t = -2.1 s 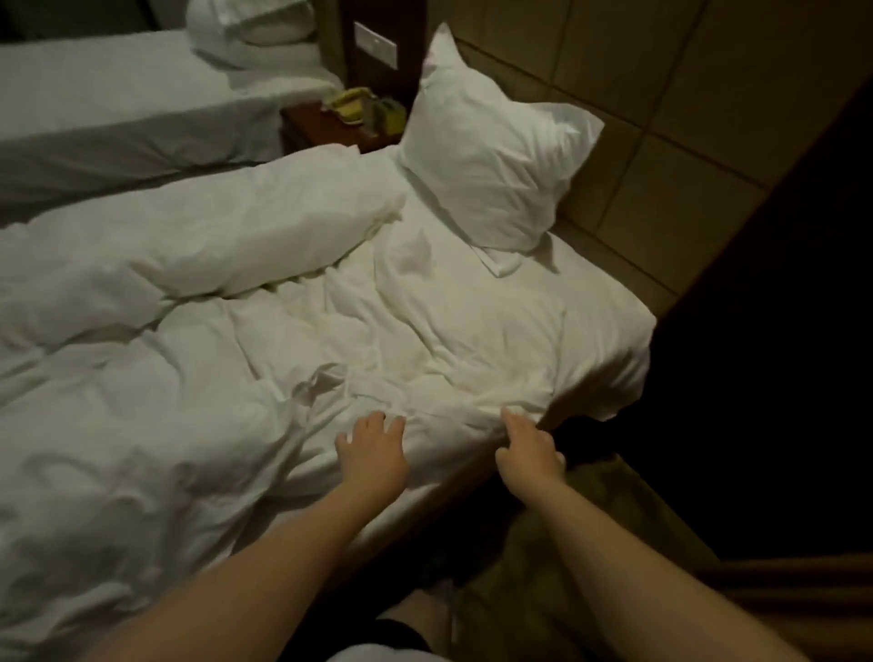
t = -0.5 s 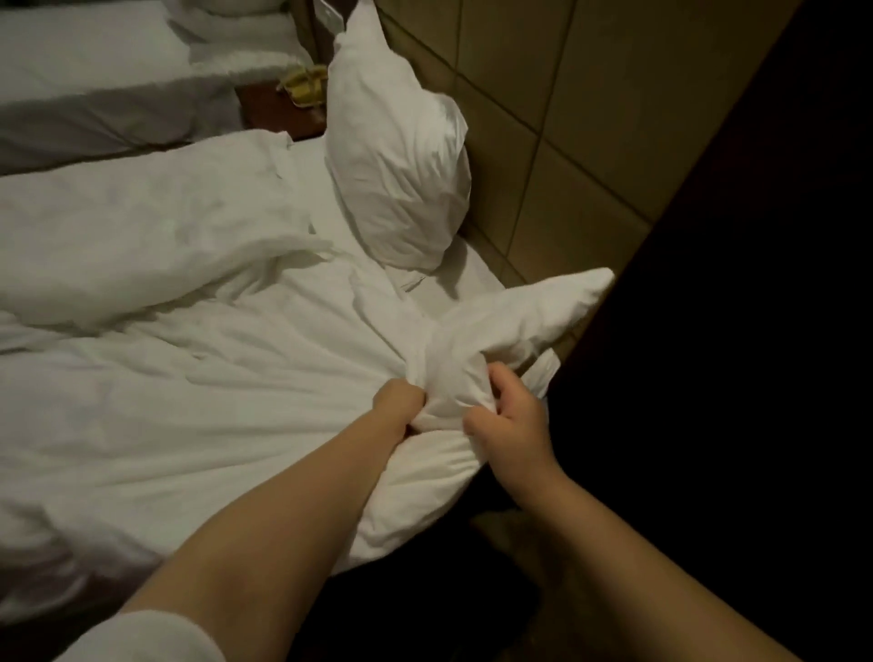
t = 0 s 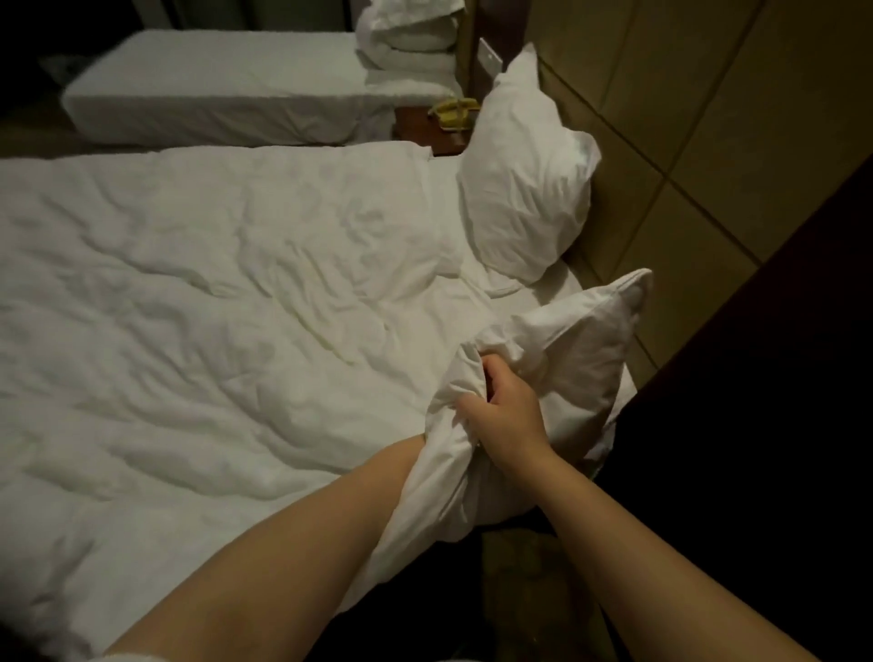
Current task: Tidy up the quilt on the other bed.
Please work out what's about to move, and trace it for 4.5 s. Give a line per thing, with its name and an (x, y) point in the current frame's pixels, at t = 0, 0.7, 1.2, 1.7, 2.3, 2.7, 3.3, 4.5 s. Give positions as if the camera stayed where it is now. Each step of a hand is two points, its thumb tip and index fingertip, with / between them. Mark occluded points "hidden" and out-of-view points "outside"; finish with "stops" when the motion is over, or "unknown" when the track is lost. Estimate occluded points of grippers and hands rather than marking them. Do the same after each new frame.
white quilt: (252, 334) (176, 337) (193, 306) (216, 261) (268, 216) (254, 230) (281, 298) (162, 309)
right hand: (454, 388)/(461, 383) (479, 414)/(501, 365) (414, 380)/(434, 321) (384, 275)/(384, 260) (373, 287)/(376, 274) (399, 325)/(413, 325) (524, 431)/(532, 425) (408, 304)/(404, 304)

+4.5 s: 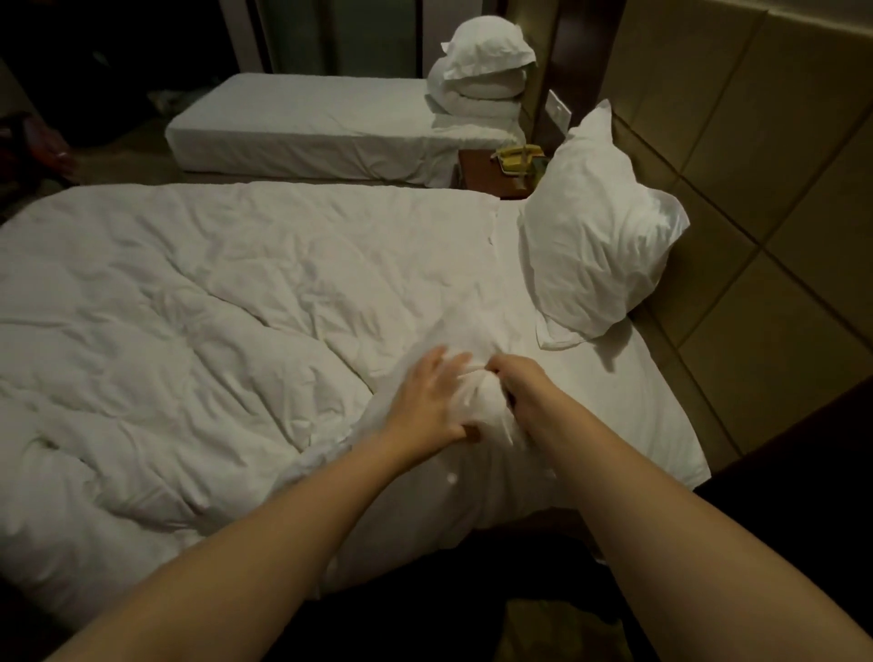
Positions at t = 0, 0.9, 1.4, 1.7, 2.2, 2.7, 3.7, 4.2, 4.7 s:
white quilt: (252, 355) (276, 283) (386, 182) (354, 191) (224, 247) (124, 283) (205, 275) (187, 285) (167, 295)
left hand: (479, 432)/(468, 354) (332, 298)/(329, 302) (364, 54)/(362, 59) (377, 128)/(365, 90) (235, 294)/(220, 257) (129, 321)/(110, 291) (148, 310)/(153, 320) unknown
right hand: (488, 369)/(486, 369) (505, 280)/(520, 295) (502, 111)/(524, 106) (415, 147)/(420, 115) (286, 291)/(297, 276) (171, 342)/(198, 351) (157, 316)/(173, 325) unknown

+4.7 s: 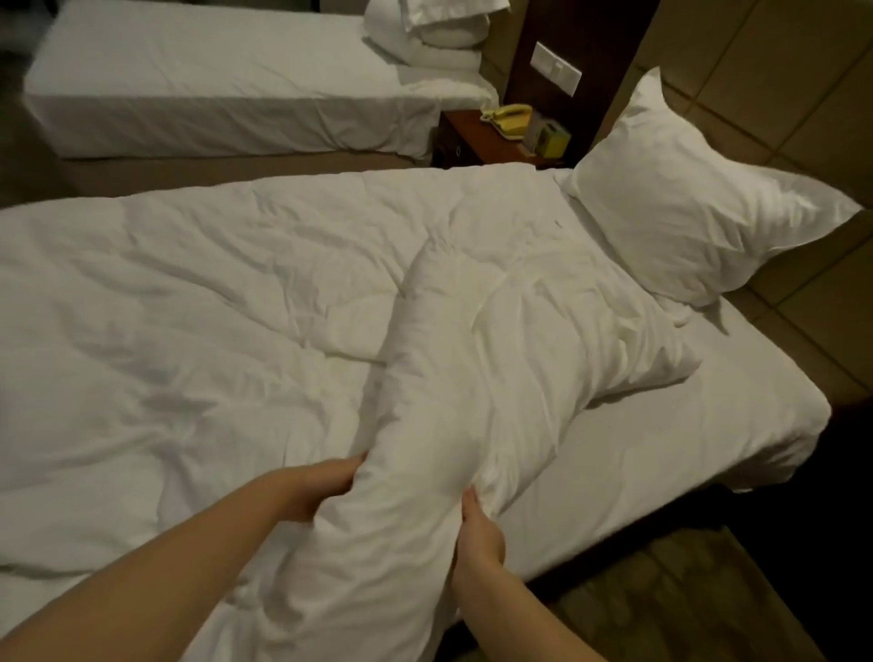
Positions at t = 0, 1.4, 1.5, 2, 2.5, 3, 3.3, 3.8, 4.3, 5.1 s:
white quilt: (321, 369) (304, 363) (309, 381) (257, 392) (258, 376) (300, 293) (319, 321) (319, 321) (319, 321) outside
left hand: (367, 461)/(377, 469) (379, 366)/(387, 353) (372, 345)/(368, 336) (283, 479)/(227, 417) (132, 387)/(134, 367) (163, 112)/(132, 42) (230, 286)/(216, 233) (84, 652)/(20, 565) outside outside
right hand: (457, 479)/(442, 513) (409, 457)/(401, 475) (406, 429)/(395, 440) (327, 360)/(305, 365) (297, 323)/(311, 329) (236, 133)/(249, 74) (282, 249)/(282, 201) (133, 527)/(103, 436) outside outside

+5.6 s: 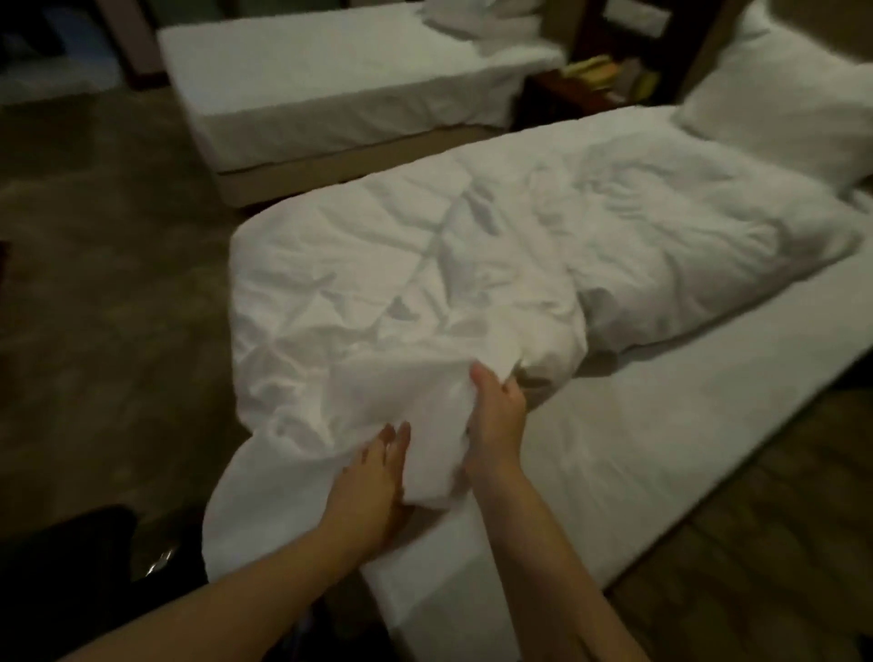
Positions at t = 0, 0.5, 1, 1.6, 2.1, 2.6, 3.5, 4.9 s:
white quilt: (484, 280) (406, 239) (420, 196) (384, 179) (331, 160) (239, 122) (211, 173) (135, 114)
left hand: (431, 489)/(405, 412) (343, 260)/(369, 278) (359, 158)/(377, 170) (338, 279)/(337, 285) (300, 277)/(308, 290) (219, 151)/(280, 113) (128, 199)/(161, 199) (81, 187)/(110, 194)
right hand: (470, 367)/(469, 354) (450, 360)/(416, 362) (629, 144)/(677, 131) (475, 224)/(489, 270) (442, 274)/(451, 254) (238, 184)/(267, 181) (115, 291)/(130, 291) (58, 200)/(55, 189)

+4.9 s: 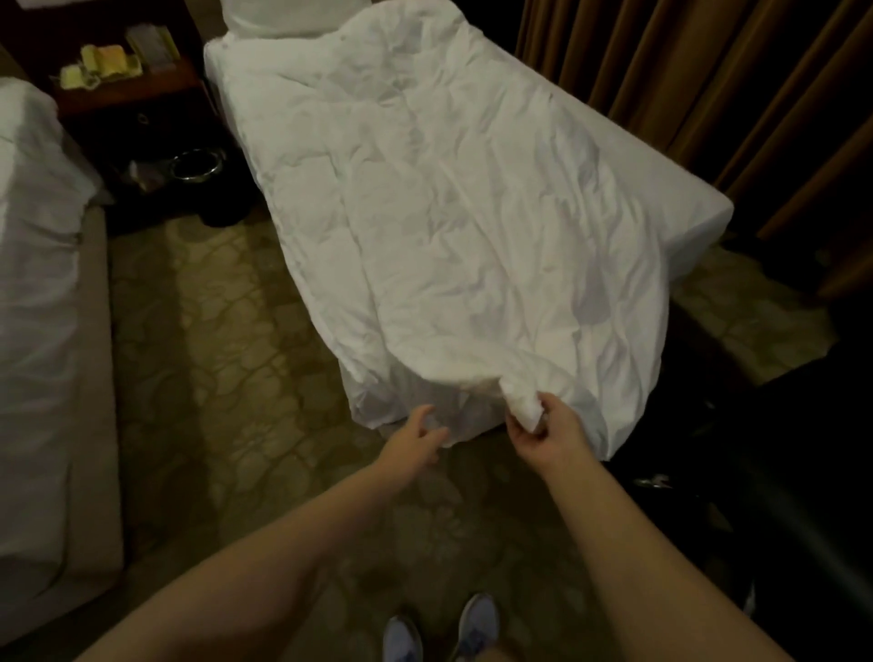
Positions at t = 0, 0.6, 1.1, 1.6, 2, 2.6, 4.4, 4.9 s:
white quilt: (457, 225) (426, 210) (430, 251) (396, 202) (378, 159) (397, 140) (343, 211) (318, 228)
left hand: (451, 426)/(440, 406) (364, 382)/(362, 380) (360, 369)/(357, 370) (361, 332)/(365, 335) (413, 342)/(417, 346) (481, 279)/(493, 279) (380, 482)/(385, 422) (344, 458)/(360, 442)
right hand: (525, 395)/(518, 388) (406, 351)/(397, 344) (375, 357)/(371, 357) (395, 334)/(389, 327) (448, 274)/(444, 265) (530, 269)/(516, 257) unknown

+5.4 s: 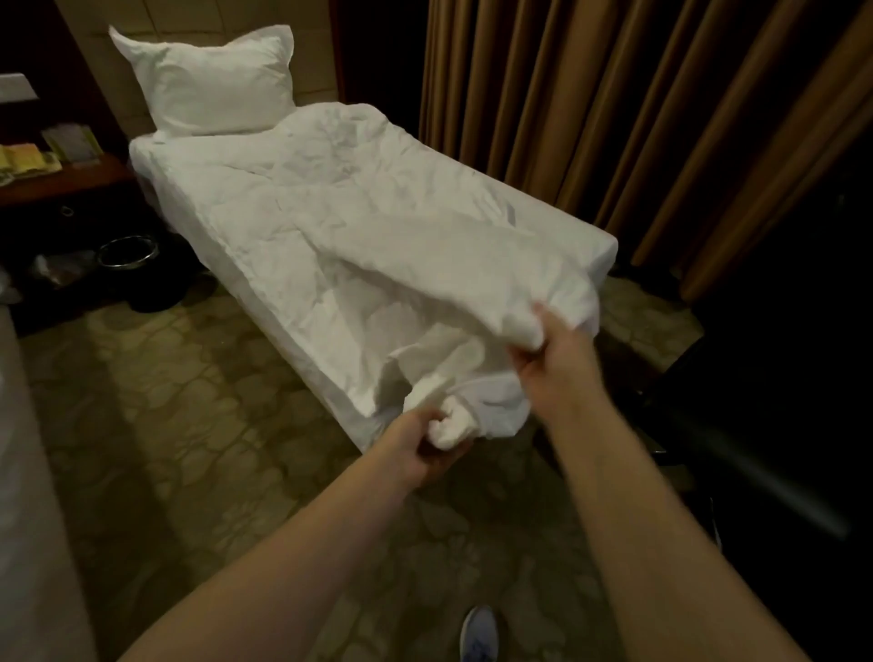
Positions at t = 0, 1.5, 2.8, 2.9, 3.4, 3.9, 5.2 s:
white quilt: (375, 246) (498, 186) (471, 288) (474, 286) (466, 275) (461, 267) (418, 267)
left hand: (450, 420)/(448, 413) (602, 68)/(595, 81) (546, 438)/(543, 455) (545, 430)/(548, 456) (541, 409)/(551, 376) (569, 372)/(565, 368) (554, 385)/(558, 376)
right hand: (517, 311)/(518, 303) (650, 74)/(619, 120) (549, 436)/(548, 455) (561, 434)/(567, 446) (658, 401)/(646, 396) (743, 401)/(733, 393) (614, 395)/(580, 408)

